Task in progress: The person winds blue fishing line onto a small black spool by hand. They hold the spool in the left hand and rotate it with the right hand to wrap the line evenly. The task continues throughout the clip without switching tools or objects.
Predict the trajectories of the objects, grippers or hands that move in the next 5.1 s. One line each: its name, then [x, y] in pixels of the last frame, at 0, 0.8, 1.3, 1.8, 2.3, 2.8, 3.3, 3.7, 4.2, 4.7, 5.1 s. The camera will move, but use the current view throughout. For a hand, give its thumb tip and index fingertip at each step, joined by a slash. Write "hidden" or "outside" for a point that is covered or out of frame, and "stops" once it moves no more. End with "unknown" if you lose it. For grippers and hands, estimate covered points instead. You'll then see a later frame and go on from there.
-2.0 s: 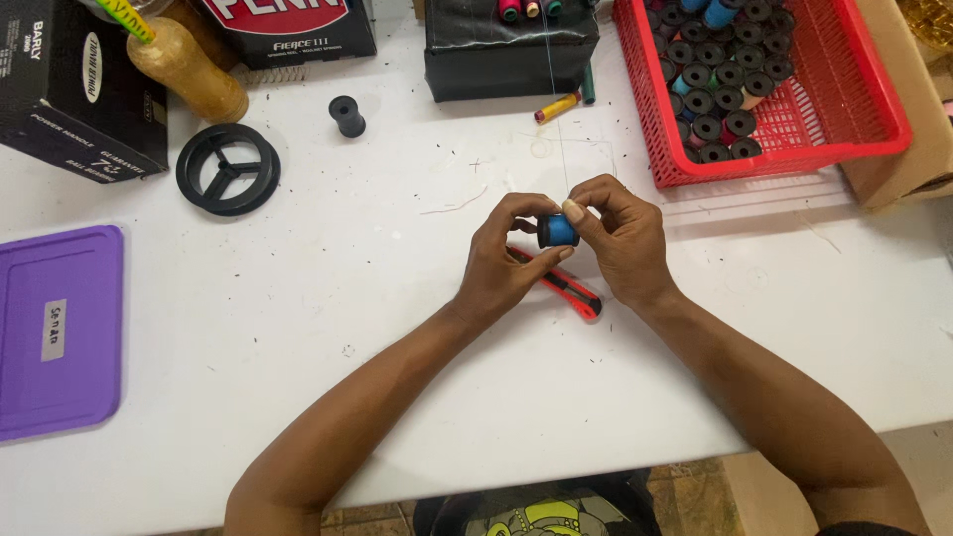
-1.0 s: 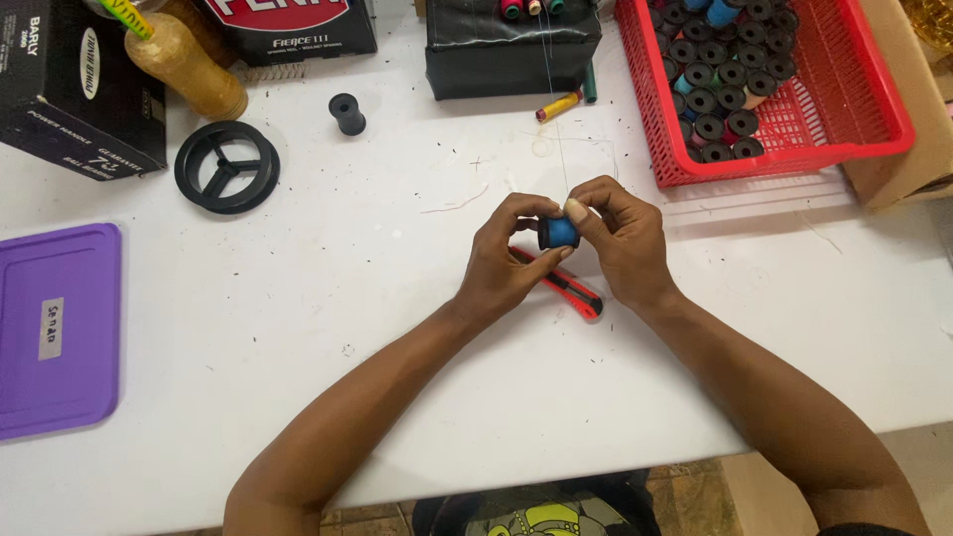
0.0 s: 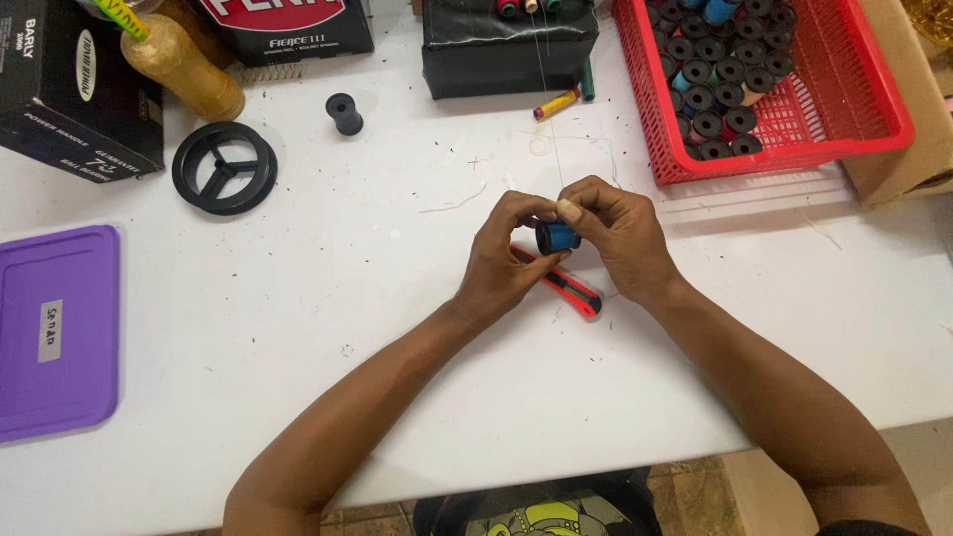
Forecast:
small black spool with blue line: [557, 237] [559, 233] [561, 231] [562, 232] [559, 231] [560, 231] [559, 232] [557, 233] [559, 230] [559, 229] [545, 221]

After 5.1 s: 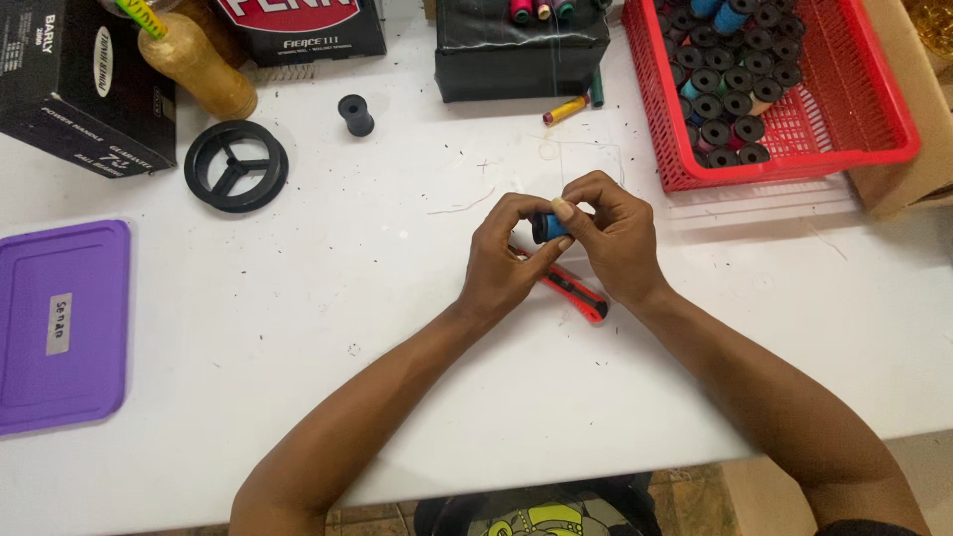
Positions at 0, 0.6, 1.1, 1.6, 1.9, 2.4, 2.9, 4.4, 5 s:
small black spool with blue line: [551, 226] [534, 203] [541, 212] [540, 208] stops
left hand: [571, 239]/[555, 208] [540, 225]/[525, 178] [543, 233]/[533, 198] [553, 228]/[528, 182] [541, 222]/[526, 181] [540, 222]/[527, 181] [540, 225]/[527, 174] stops
right hand: [562, 201]/[563, 209] [553, 171]/[533, 181] [545, 175]/[542, 187] stops

